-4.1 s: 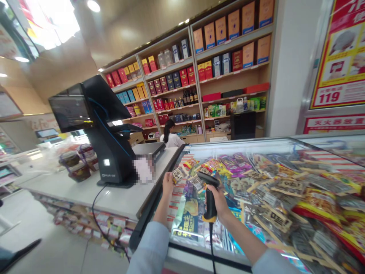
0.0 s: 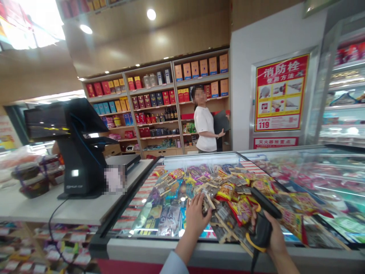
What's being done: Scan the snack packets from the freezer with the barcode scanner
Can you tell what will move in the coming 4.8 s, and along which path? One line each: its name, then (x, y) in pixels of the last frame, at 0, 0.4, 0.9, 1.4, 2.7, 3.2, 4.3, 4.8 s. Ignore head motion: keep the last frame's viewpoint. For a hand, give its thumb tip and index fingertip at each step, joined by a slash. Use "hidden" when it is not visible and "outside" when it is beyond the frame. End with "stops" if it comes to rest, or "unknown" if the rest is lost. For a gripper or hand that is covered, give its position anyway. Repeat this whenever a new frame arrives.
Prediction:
black and yellow barcode scanner: (264, 219) (264, 219) (264, 218) (266, 219) (166, 198) (170, 198) stops
small clear and tan snack packet: hidden hidden hidden hidden (158, 185) (164, 185) (160, 194) (149, 183)
left hand: (209, 209)/(205, 194) (209, 208)/(204, 194) (208, 209)/(204, 194) (207, 207)/(204, 196) (152, 189)/(152, 183) (164, 193)/(163, 184) (155, 192)/(152, 189) (148, 185)/(144, 181)
right hand: (261, 211)/(257, 210) (261, 211)/(256, 210) (263, 212)/(256, 211) (266, 212)/(259, 210) (166, 192)/(165, 196) stops

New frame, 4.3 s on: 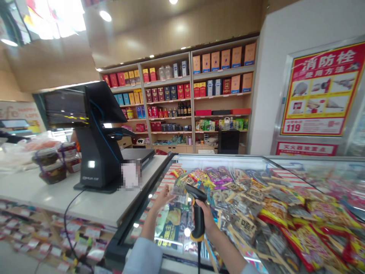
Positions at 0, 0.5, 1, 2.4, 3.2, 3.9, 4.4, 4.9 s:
black and yellow barcode scanner: (198, 208) (198, 206) (197, 208) (195, 209) (323, 242) (322, 258) (319, 250) (319, 256)
small clear and tan snack packet: (180, 196) (168, 183) (166, 183) (161, 178) (245, 223) (240, 219) (240, 219) (238, 221)
left hand: (175, 194)/(171, 189) (168, 186)/(163, 180) (167, 185)/(164, 178) (162, 181)/(158, 176) (235, 238)/(247, 224) (242, 238)/(238, 216) (241, 239)/(237, 218) (245, 241)/(239, 219)
right hand: (195, 196)/(192, 206) (195, 197)/(193, 205) (194, 198)/(192, 206) (193, 201)/(191, 207) (317, 230)/(304, 232) (315, 240)/(303, 242) (316, 242)/(304, 239) (313, 245)/(303, 240)

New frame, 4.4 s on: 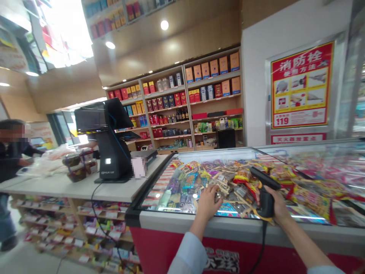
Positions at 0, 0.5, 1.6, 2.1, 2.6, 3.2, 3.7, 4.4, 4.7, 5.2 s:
black and yellow barcode scanner: (265, 192) (267, 197) (196, 175) stops
small clear and tan snack packet: hidden hidden hidden hidden (178, 172) (178, 169) (169, 165) stops
left hand: (221, 199)/(220, 187) (223, 199)/(221, 187) (174, 173)/(176, 169) (188, 178)/(189, 173) (178, 178)/(178, 174) (171, 172)/(173, 168) (169, 166)/(168, 165) (169, 170)/(169, 165) stops
right hand: (261, 186)/(259, 189) (262, 190)/(260, 191) (192, 170)/(193, 175) (192, 173)/(193, 177) stops

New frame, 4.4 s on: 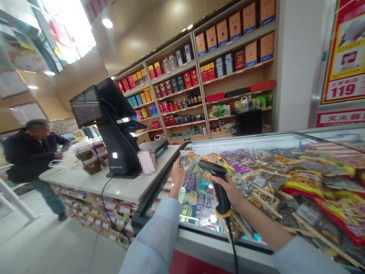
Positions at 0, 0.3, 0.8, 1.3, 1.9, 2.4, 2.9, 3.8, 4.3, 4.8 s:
black and yellow barcode scanner: (218, 183) (219, 183) (218, 182) (218, 183) (218, 183) (222, 176) (332, 192) outside outside (277, 173)
small clear and tan snack packet: (185, 158) (185, 158) (184, 158) (185, 159) (185, 159) (195, 151) (234, 178) (262, 196) hidden hidden
left hand: (182, 165)/(181, 158) (181, 165)/(180, 158) (181, 165)/(180, 158) (181, 165)/(181, 158) (182, 166)/(181, 159) (191, 158)/(191, 151) (232, 183)/(227, 170) (263, 204)/(257, 190) (238, 191)/(240, 187) (178, 169)/(181, 166)
right hand: (211, 176)/(210, 181) (212, 176)/(212, 181) (212, 176)/(212, 181) (211, 176)/(212, 181) (212, 176)/(212, 180) (217, 169)/(216, 174) (321, 179)/(315, 183) outside outside (269, 164)/(266, 168)

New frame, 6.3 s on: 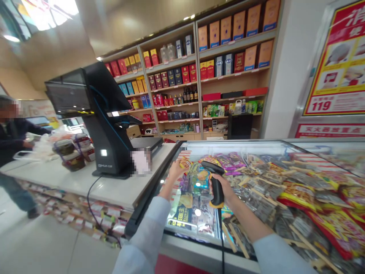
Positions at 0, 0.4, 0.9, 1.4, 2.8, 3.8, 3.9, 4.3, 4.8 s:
black and yellow barcode scanner: (215, 180) (212, 183) (212, 182) (214, 184) outside outside outside (349, 187) (231, 179)
yellow and red snack packet: (185, 164) (182, 162) (181, 162) (181, 164) (279, 173) (304, 182) (302, 182) (292, 183) hidden
left hand: (187, 168)/(182, 160) (184, 168)/(176, 156) (183, 168)/(174, 156) (184, 169)/(175, 156) (274, 179)/(256, 159) (283, 184)/(274, 171) (283, 183)/(273, 170) (232, 156)/(228, 147) (202, 160)/(200, 151)
right hand: (210, 173)/(210, 179) (207, 176)/(206, 182) (207, 177)/(206, 182) (209, 177)/(208, 182) (361, 175)/(354, 181) outside/(350, 198) outside/(355, 199) (337, 175)/(331, 181) (225, 173)/(225, 177)

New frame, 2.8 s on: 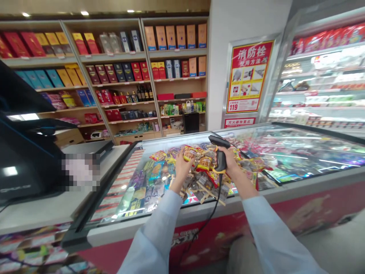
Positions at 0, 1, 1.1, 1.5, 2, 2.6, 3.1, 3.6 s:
black and yellow barcode scanner: (220, 152) (228, 163) (228, 162) (214, 154) (167, 165) (168, 169) (167, 167) (164, 170)
yellow and red snack packet: (191, 154) (203, 156) (202, 157) (196, 158) hidden hidden hidden hidden
yellow and red snack packet: (159, 156) (159, 156) (159, 156) (159, 156) (159, 156) (159, 156) (146, 155) (132, 163)
left hand: (192, 159)/(184, 148) (199, 160)/(196, 154) (199, 160)/(196, 153) (170, 148)/(168, 142) (150, 157)/(150, 149) (160, 163)/(160, 155) (138, 154)/(143, 153) (124, 166)/(127, 162)
right hand: (217, 147)/(217, 150) (226, 158)/(222, 160) (225, 157)/(223, 160) (210, 149)/(210, 153) (162, 162)/(163, 165) (163, 163)/(165, 168) (163, 161)/(164, 166) (160, 164)/(160, 169)

